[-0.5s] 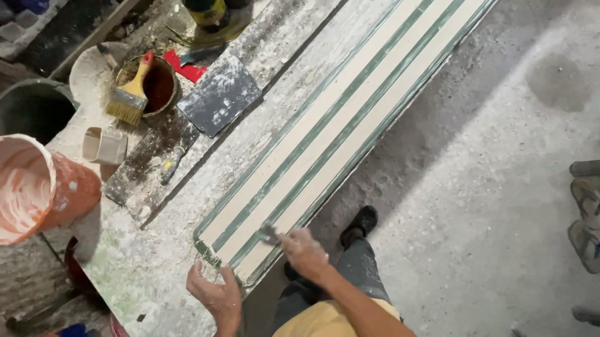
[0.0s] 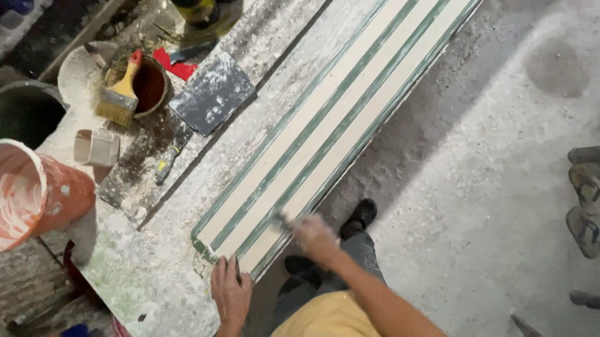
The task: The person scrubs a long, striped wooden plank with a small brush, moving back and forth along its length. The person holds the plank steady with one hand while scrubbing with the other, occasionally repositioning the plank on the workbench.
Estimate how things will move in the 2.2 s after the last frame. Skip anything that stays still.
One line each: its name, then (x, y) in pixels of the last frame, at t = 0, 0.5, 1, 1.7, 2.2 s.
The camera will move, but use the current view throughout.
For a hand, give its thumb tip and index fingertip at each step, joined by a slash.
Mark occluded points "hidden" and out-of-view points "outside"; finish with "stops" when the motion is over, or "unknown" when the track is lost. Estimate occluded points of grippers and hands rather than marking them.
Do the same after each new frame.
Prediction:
small scrubbing brush: (284, 224) (329, 184) (323, 190) (269, 266) (311, 215)
left hand: (243, 271)/(232, 254) (243, 279)/(229, 262) (240, 282)/(231, 266) (235, 281)/(234, 277) (235, 279)/(234, 275)
right hand: (302, 226)/(293, 213) (339, 196)/(334, 182) (331, 205)/(326, 191) (290, 267)/(289, 262) (310, 234)/(310, 230)

